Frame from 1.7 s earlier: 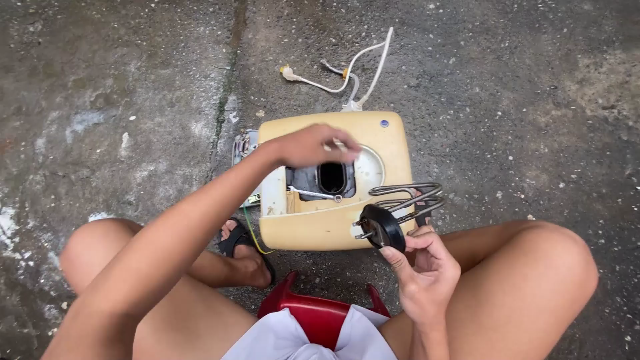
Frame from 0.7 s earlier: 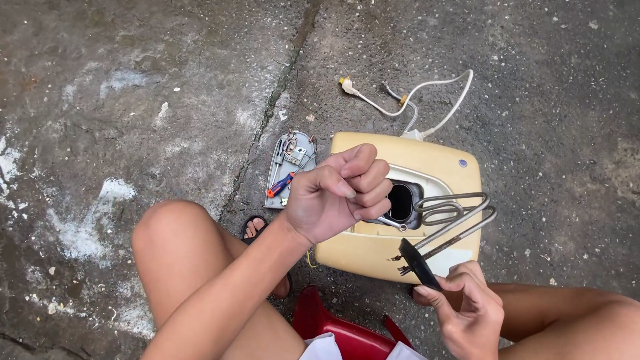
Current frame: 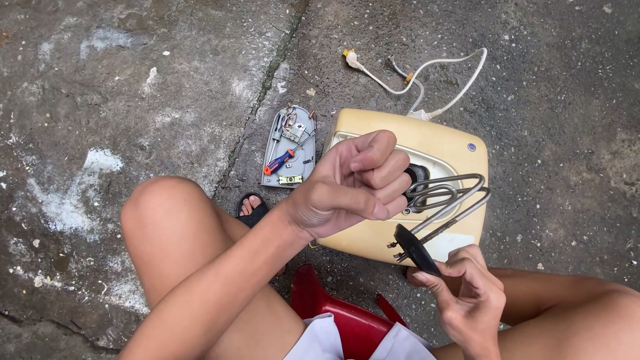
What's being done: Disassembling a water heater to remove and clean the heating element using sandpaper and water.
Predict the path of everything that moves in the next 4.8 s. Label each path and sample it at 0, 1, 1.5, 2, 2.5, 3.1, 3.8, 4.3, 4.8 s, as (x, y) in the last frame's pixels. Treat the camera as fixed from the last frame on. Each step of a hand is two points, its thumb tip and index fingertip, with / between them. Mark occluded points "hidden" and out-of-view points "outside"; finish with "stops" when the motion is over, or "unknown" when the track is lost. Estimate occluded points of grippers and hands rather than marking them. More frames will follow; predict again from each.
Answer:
metal heating element: (443, 212) (431, 211) (414, 202) (412, 201) (416, 189) (403, 182) (399, 178) (384, 186) (383, 188)
black rubber gasket: (416, 250) (405, 253) (395, 249) (395, 242) (388, 232) (373, 224) (376, 223) (377, 231) (374, 233)
left hand: (386, 217)/(353, 170) (372, 197)/(350, 170) (337, 198)/(330, 171) (328, 223)/(336, 190) (324, 187)/(316, 134) (347, 200)/(374, 152) (366, 247)/(369, 226) (362, 246)/(366, 235) (356, 246)/(358, 235)
right hand: (417, 274)/(440, 278) (406, 275)/(430, 277) (399, 268)/(420, 271) (401, 259)/(417, 260) (392, 247)/(404, 251) (374, 237)/(382, 240) (371, 239)/(376, 235) (372, 247)/(375, 246) (374, 251)/(374, 237)

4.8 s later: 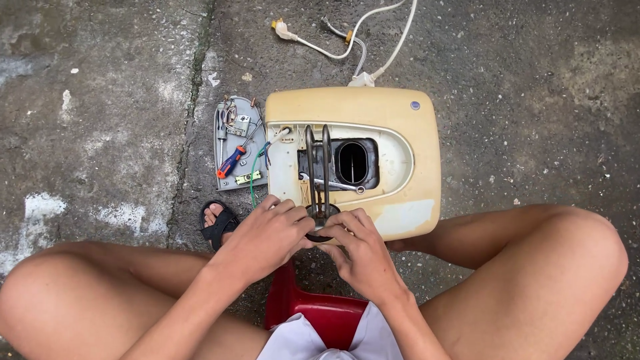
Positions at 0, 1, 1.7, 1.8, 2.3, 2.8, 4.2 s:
black rubber gasket: (321, 224) (312, 234) stops
left hand: (306, 242)/(306, 230) (308, 221)/(324, 209) (325, 230)/(328, 230) (324, 231)/(325, 234) (327, 241)/(328, 239) (345, 260)/(342, 248) (374, 264)/(372, 247)
right hand: (324, 244)/(319, 230) (341, 191)/(327, 169) (348, 192)/(332, 201) (348, 196)/(331, 201) (352, 204)/(338, 202) (357, 216)/(350, 222) (368, 205)/(364, 217)

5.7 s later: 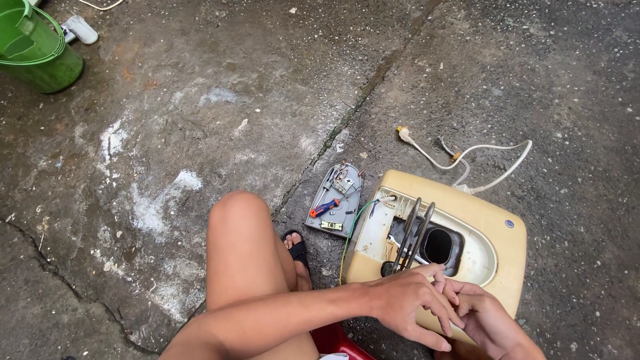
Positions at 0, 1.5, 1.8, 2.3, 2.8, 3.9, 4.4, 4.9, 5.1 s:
black rubber gasket: (390, 269) (390, 269) (390, 269) (402, 274) (401, 276) (408, 281) stops
left hand: (447, 349)/(448, 338) (407, 264)/(398, 257) (397, 263)/(386, 261) (407, 283)/(382, 278) (408, 283)/(378, 275) (414, 265)/(408, 258) (416, 253)/(416, 251) stops
right hand: (462, 320)/(440, 301) (443, 259)/(438, 257) (427, 252)/(425, 248) (419, 250)/(419, 252) (420, 251)/(421, 255) (420, 251)/(425, 260) (418, 250)/(421, 259) (420, 251)/(416, 254) (422, 253)/(418, 254)

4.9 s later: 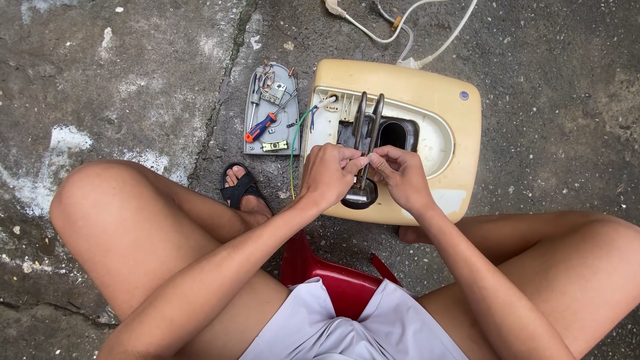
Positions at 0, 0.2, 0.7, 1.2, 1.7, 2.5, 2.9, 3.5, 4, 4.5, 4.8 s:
metal heating element: (366, 140) (367, 139) (367, 145) (365, 152) (347, 136) (373, 137) (374, 130) (392, 98) (387, 99) (394, 89) (411, 102)
black rubber gasket: (360, 195) (361, 195) (357, 206) (353, 215) (342, 197) (380, 179) (379, 176) (388, 183) (384, 180) (373, 178) (380, 183)
left hand: (363, 163)/(363, 158) (365, 163)/(365, 159) (360, 175)/(365, 173) (351, 179)/(359, 190) (350, 151)/(354, 148) (391, 142)/(383, 135) (390, 133)/(384, 127) (401, 123)/(396, 106) (398, 124)/(394, 108) (393, 120)/(394, 110) (398, 126)/(401, 118)
right hand: (369, 154)/(365, 159) (371, 157)/(367, 159) (358, 180)/(357, 177) (356, 185)/(355, 183) (349, 206)/(358, 164) (395, 182)/(407, 164) (396, 180)/(409, 166) (406, 181)/(409, 193) (406, 183)/(406, 195) (410, 172)/(415, 143) (415, 180)/(409, 160)

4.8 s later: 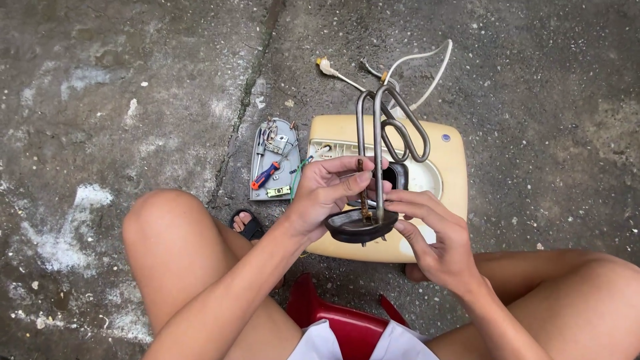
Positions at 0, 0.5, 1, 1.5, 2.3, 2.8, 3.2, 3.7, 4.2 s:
metal heating element: (380, 155) (383, 161) (371, 159) (368, 156) (351, 156) (344, 142) (338, 146) (341, 150) (347, 159)
black rubber gasket: (361, 226) (365, 214) (357, 198) (364, 192) (378, 206) (380, 200) (378, 200) (376, 205) (370, 218)
left hand: (371, 176)/(374, 169) (370, 166)/(376, 161) (358, 155)/(366, 152) (358, 154)/(363, 150) (371, 166)/(361, 157) (376, 168)/(366, 159) (369, 164)/(361, 156) (366, 165)/(362, 156) (368, 173)/(364, 164)
right hand: (392, 221)/(383, 205) (393, 222)/(396, 214) (390, 214)/(382, 197) (384, 213)/(373, 192) (358, 227)/(406, 193) (365, 213)/(367, 210) (365, 212)/(363, 209) (366, 213)/(363, 208) (364, 221)/(360, 220)

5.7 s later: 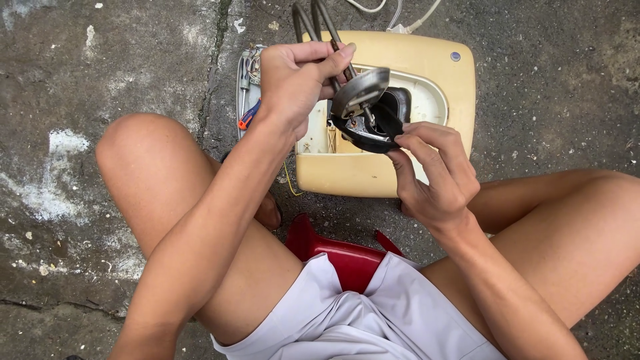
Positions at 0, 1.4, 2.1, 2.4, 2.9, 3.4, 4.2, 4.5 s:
metal heating element: (335, 55) (331, 57) (381, 78) (400, 89) (419, 83) (417, 97) stops
black rubber gasket: (370, 132) (388, 118) stops
left hand: (358, 56)/(352, 53) (351, 63)/(347, 51) (388, 122)/(394, 105) (384, 144)/(393, 140) (384, 144)/(394, 132) (360, 32)/(348, 55) (371, 107)/(373, 10) (309, 42)/outside
right hand: (396, 142)/(402, 137) (401, 127)/(410, 106) (431, 79)/(421, 56) (411, 98)/(424, 78) (448, 89)/(447, 81) (445, 117)/(458, 84) (445, 126)/(458, 89) (450, 125)/(467, 86)

